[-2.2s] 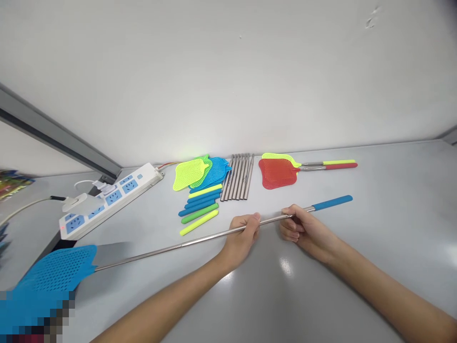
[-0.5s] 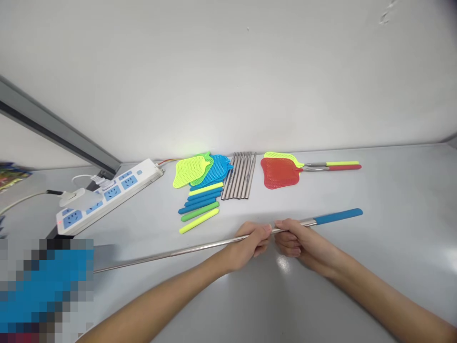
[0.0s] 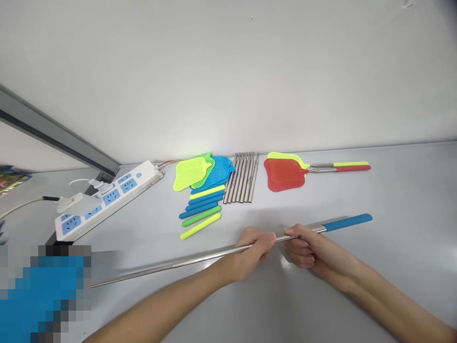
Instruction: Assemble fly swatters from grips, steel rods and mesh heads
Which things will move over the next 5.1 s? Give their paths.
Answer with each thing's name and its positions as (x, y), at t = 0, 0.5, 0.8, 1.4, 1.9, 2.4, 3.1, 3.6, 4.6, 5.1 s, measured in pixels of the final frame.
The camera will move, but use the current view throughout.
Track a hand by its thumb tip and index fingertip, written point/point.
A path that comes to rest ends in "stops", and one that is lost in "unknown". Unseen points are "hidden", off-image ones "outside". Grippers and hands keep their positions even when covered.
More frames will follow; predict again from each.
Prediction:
blue fly swatter with telescopic steel rod: (217, 254) (224, 252) (224, 254) (217, 251) (209, 256) (208, 244) (213, 246) (210, 238) (215, 234) (215, 229)
left hand: (273, 233)/(257, 259) (276, 237)/(259, 261) (278, 239)/(260, 260) (273, 232)/(259, 256) (272, 228)/(262, 255) (271, 224)/(260, 248) (272, 226)/(259, 250) (270, 221)/(255, 242) (268, 218)/(254, 240) (257, 209)/(247, 231)
right hand: (287, 230)/(309, 245) (309, 230)/(334, 249) (316, 233)/(342, 254) (303, 221)/(327, 242) (285, 222)/(306, 240) (288, 223)/(308, 240) (293, 223)/(314, 240) (300, 218)/(323, 235) (306, 213)/(329, 231) (313, 201)/(334, 222)

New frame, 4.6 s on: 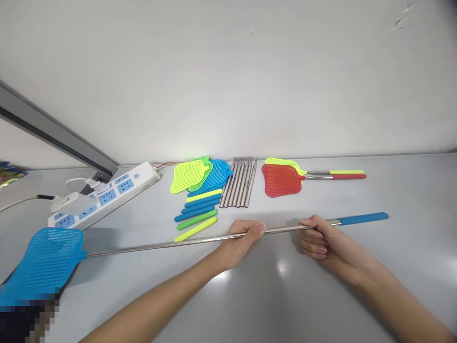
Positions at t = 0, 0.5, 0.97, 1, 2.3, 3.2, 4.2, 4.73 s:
blue fly swatter with telescopic steel rod: (210, 239) (210, 233) (213, 232) (212, 232) (204, 236) (210, 227) (212, 232) (218, 233)
left hand: (263, 225)/(249, 246) (253, 215)/(242, 236) (253, 214)/(241, 238) (252, 214)/(240, 237) (257, 218)/(247, 239) (251, 214)/(240, 233) (253, 214)/(245, 235) (256, 216)/(250, 233)
right hand: (301, 220)/(323, 239) (308, 209)/(329, 230) (317, 203)/(333, 223) (316, 203)/(333, 223) (310, 208)/(324, 231) (315, 207)/(329, 228) (322, 199)/(323, 216) (305, 210)/(298, 216)

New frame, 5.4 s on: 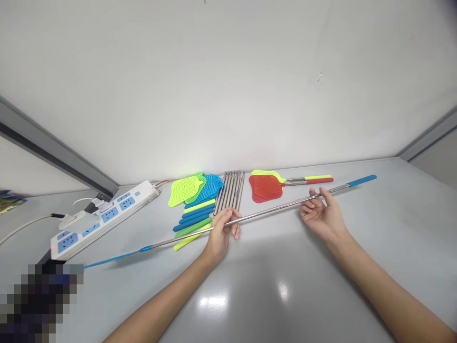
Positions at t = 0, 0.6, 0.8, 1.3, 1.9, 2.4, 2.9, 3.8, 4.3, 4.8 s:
blue fly swatter with telescopic steel rod: (256, 215) (263, 216) (263, 216) (270, 217) (278, 211) (291, 207) (303, 216) (302, 226) (305, 233) (302, 229)
left hand: (232, 211)/(240, 218) (235, 213)/(248, 227) (234, 212)/(247, 227) (244, 217)/(253, 232) (233, 211)/(242, 222) (229, 209)/(234, 227) (243, 218)/(243, 239) (249, 234)/(245, 260) (253, 237)/(245, 263) (252, 235)/(249, 261)
right hand: (319, 189)/(312, 189) (311, 195)/(308, 194) (307, 196)/(305, 195) (281, 209)/(272, 211) (285, 205)/(276, 208) (288, 204)/(277, 208) (277, 214)/(267, 219) (274, 222)/(280, 250) (272, 224)/(280, 253) (269, 224)/(279, 251)

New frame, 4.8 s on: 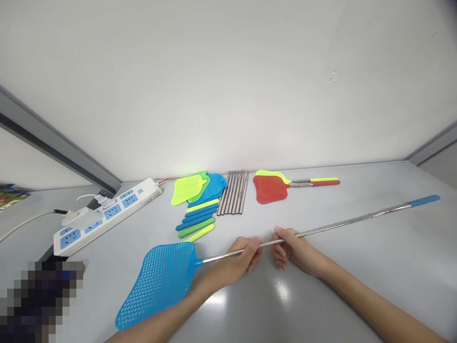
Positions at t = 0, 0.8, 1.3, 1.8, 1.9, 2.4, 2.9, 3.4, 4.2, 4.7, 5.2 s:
blue fly swatter with telescopic steel rod: (310, 232) (316, 228) (319, 237) (319, 240) (318, 239) (313, 236) (325, 231) (329, 231) (328, 231) (322, 227) (325, 230)
left hand: (257, 237)/(254, 263) (254, 235)/(255, 267) (256, 241)/(256, 274) (262, 245)/(274, 279) (262, 243)/(269, 277) (257, 237)/(258, 265) (238, 220)/(249, 245) (255, 243)/(255, 273) (260, 240)/(261, 271) (238, 226)/(247, 258) (247, 229)/(257, 269)
right hand: (275, 227)/(286, 254) (279, 224)/(288, 256) (277, 231)/(278, 267) (272, 237)/(275, 276) (272, 236)/(274, 272) (272, 232)/(271, 257) (278, 224)/(275, 244) (283, 228)/(285, 263) (277, 232)/(274, 263) (282, 220)/(288, 245) (285, 220)/(289, 254)

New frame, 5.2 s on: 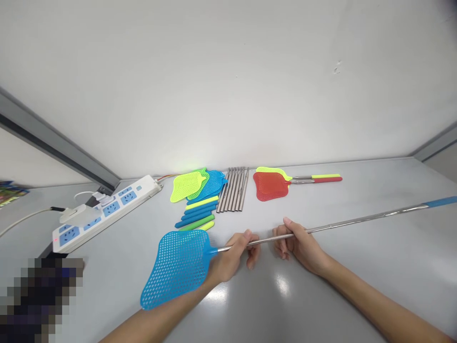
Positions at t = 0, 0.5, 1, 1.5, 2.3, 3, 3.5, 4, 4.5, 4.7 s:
blue fly swatter with telescopic steel rod: (326, 228) (328, 235) (324, 235) (320, 234) (319, 230) (320, 229) (316, 228) (326, 231) (329, 238) (319, 231)
left hand: (247, 227)/(256, 267) (257, 234)/(258, 270) (253, 236)/(258, 264) (251, 228)/(254, 254) (241, 220)/(248, 243) (243, 220)/(250, 245) (243, 222)/(249, 246) (252, 228)/(251, 258) stops
right hand: (285, 217)/(288, 252) (280, 225)/(278, 261) (276, 226)/(272, 258) (274, 226)/(273, 252) (275, 223)/(273, 245) (275, 221)/(273, 244) (275, 221)/(273, 243) (277, 223)/(289, 253) (273, 225)/(281, 257) (273, 223)/(279, 253)

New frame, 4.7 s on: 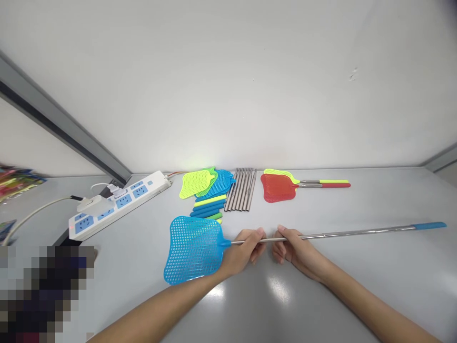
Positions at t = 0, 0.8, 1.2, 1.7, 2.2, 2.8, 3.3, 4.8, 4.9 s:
blue fly swatter with telescopic steel rod: (328, 235) (323, 230) (323, 229) (321, 229) (325, 233) (327, 237) (330, 235) (334, 239) (335, 239)
left hand: (261, 228)/(258, 257) (263, 227)/(260, 256) (263, 227)/(260, 255) (263, 228)/(260, 257) (265, 228)/(261, 258) (267, 231)/(262, 266) (252, 222)/(254, 252) (240, 225)/(255, 245) (244, 226)/(257, 250)

